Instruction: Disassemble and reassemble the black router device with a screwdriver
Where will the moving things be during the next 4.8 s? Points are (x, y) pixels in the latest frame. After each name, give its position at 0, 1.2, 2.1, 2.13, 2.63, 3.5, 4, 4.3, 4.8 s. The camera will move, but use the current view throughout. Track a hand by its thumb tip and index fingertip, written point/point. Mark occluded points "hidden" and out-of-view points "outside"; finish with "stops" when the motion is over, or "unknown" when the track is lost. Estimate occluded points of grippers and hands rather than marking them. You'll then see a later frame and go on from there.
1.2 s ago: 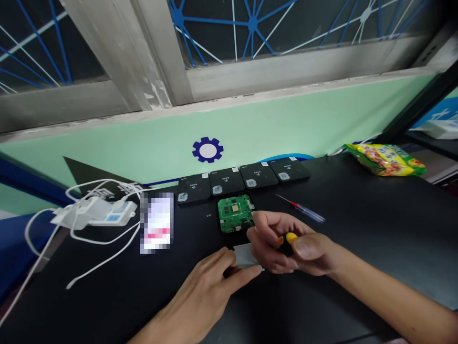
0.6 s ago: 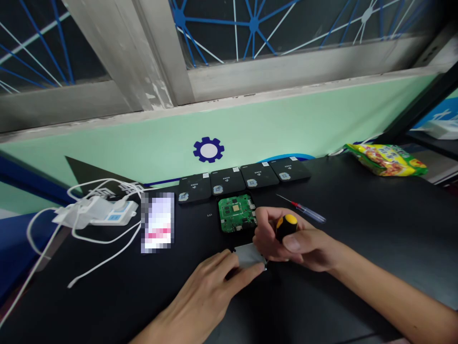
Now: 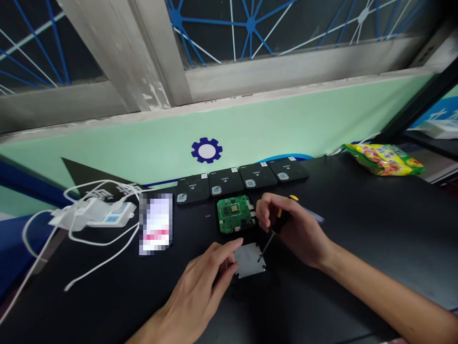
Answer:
yellow and black screwdriver: (279, 219) (273, 223) (243, 235) (241, 237) (232, 241) (233, 249) (238, 256) (248, 244) (249, 238)
left hand: (230, 266)/(240, 243) (226, 254)/(226, 240) (232, 258)/(226, 246) (233, 259)/(226, 249) (237, 262)/(231, 255) (238, 266)/(231, 267) (239, 278)/(231, 265) (239, 273)/(233, 265) (235, 261)/(240, 258)
right hand: (269, 197)/(270, 222) (265, 207)/(266, 238) (247, 203)/(236, 258) (239, 206)/(236, 261) (216, 218)/(232, 266) (213, 234)/(238, 277) (225, 281)/(233, 259) (236, 256)/(241, 264) (246, 219)/(251, 267)

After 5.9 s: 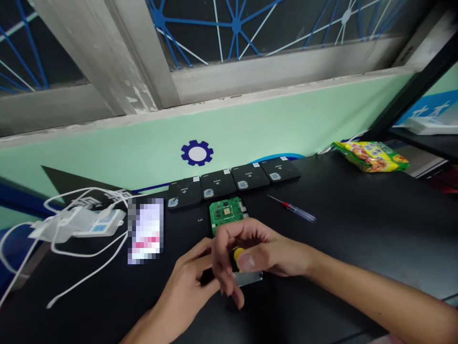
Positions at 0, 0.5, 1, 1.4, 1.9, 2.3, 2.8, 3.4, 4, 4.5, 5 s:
yellow and black screwdriver: (238, 257) (240, 252) (244, 253) (245, 255) (243, 259) (243, 259) (245, 259) (244, 260) (239, 261) (239, 246) (237, 255)
left hand: (226, 272)/(227, 279) (232, 286)/(233, 261) (235, 308)/(236, 273) (234, 299)/(230, 272) (235, 298)/(233, 273) (233, 298)/(230, 272) (234, 300)/(235, 267) (236, 300)/(233, 268) (237, 302)/(228, 278) (237, 299)/(234, 271) (237, 298)/(229, 276)
right hand: (238, 266)/(231, 270) (241, 263)/(225, 262) (240, 236)/(243, 280) (240, 248)/(241, 276) (243, 262)/(238, 273) (245, 268)/(237, 274) (241, 278)/(239, 261) (240, 245)/(242, 287) (241, 271)/(230, 264) (239, 236)/(232, 269) (242, 261)/(230, 267)

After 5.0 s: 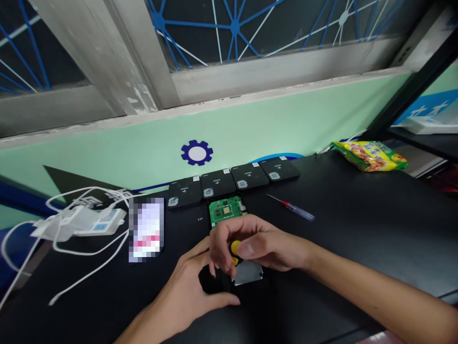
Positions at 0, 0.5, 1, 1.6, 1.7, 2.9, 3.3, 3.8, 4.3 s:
yellow and black screwdriver: (235, 252) (240, 250) (245, 255) (243, 255) (242, 256) (241, 260) (238, 258) (243, 254) (245, 256)
left hand: (236, 296)/(228, 275) (235, 300)/(229, 276) (234, 299)/(232, 264) (234, 298)/(230, 273) (233, 297)/(230, 274) (236, 297)/(235, 264) (234, 298)/(230, 279) (234, 299)/(235, 261) (235, 299)/(235, 259)
right hand: (238, 257)/(228, 264) (238, 264)/(235, 248) (240, 256)/(231, 260) (241, 253)/(238, 271) (242, 258)/(236, 271) (243, 253)/(241, 286) (242, 272)/(232, 269) (242, 279)/(237, 257) (238, 244)/(247, 280)

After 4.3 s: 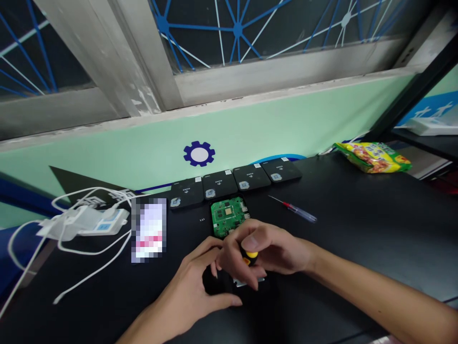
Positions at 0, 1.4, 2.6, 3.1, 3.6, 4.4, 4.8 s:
yellow and black screwdriver: (248, 256) (247, 253) (247, 258) (244, 260) (245, 259) (244, 261) (242, 268)
left hand: (237, 300)/(237, 260) (236, 299)/(235, 271) (237, 299)/(238, 262) (236, 298)/(235, 270) (236, 298)/(235, 267) (237, 298)/(235, 274) (237, 298)/(233, 276)
right hand: (242, 244)/(251, 281) (240, 242)/(249, 274) (244, 282)/(238, 264) (242, 263)/(238, 272) (247, 286)/(239, 263) (237, 251)/(235, 273) (238, 268)/(233, 277)

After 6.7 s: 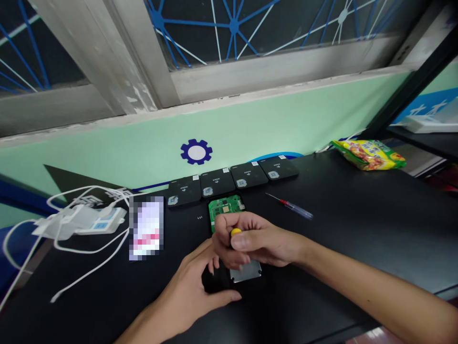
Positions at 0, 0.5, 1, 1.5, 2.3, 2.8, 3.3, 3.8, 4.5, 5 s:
yellow and black screwdriver: (235, 236) (234, 240) (231, 245) (236, 249) (229, 262) (243, 263) (300, 216) (288, 219) (271, 221) (271, 221)
black router cover with metal plate: (245, 269) (246, 270) (246, 271) (245, 270) (237, 274) (242, 269) (243, 270) (241, 273) (232, 267) (242, 236)
left hand: (234, 291)/(231, 269) (236, 296)/(234, 266) (235, 293)/(228, 272) (236, 292)/(231, 260) (238, 281)/(238, 258) (238, 284)/(235, 254) (238, 290)/(237, 247) (238, 291)/(234, 257) (232, 285)/(218, 255) (198, 254)/(190, 227)
right hand: (231, 247)/(230, 251) (228, 228)/(234, 266) (233, 258)/(226, 261) (234, 284)/(230, 258) (223, 300)/(239, 254) (230, 269)/(239, 269) (310, 220)/(303, 208) (296, 222)/(289, 211) (254, 240)/(249, 230) (247, 233)/(252, 239)

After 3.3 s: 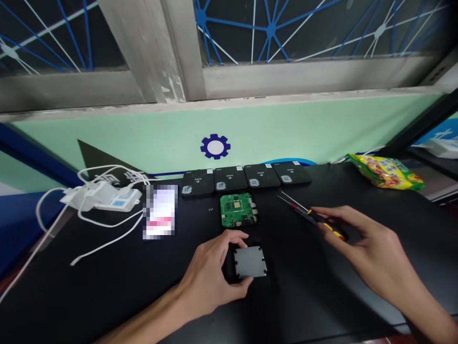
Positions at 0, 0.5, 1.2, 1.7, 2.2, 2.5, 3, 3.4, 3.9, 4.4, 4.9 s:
yellow and black screwdriver: (316, 217) (301, 219) (293, 216) stops
black router cover with metal plate: (250, 262) (247, 264) (242, 256) (253, 230) (264, 206) (267, 206) (267, 206) (257, 214) (247, 226) (246, 227) (264, 238)
green circuit board in black base: (238, 210) (238, 210) (238, 210) (238, 210) (234, 209) (239, 220) (239, 237) (236, 241) (231, 254) stops
left hand: (243, 279)/(247, 239) (243, 281)/(242, 248) (239, 273)/(231, 243) (213, 238)/(209, 212) (227, 244)/(238, 223) (226, 241)/(236, 234) (219, 237)/(224, 243) (220, 238)/(217, 212) (224, 230)/(223, 216) (226, 230)/(226, 229) (232, 241)/(233, 245)
right hand: (322, 224)/(315, 212) (305, 224)/(299, 214) (266, 234)/(260, 225) (259, 227)/(262, 234) (264, 214)/(271, 211) (264, 213)/(269, 207) (264, 215)/(266, 206) (263, 222)/(257, 208) (271, 218)/(248, 217) (256, 267)/(245, 218) (274, 289)/(253, 203)

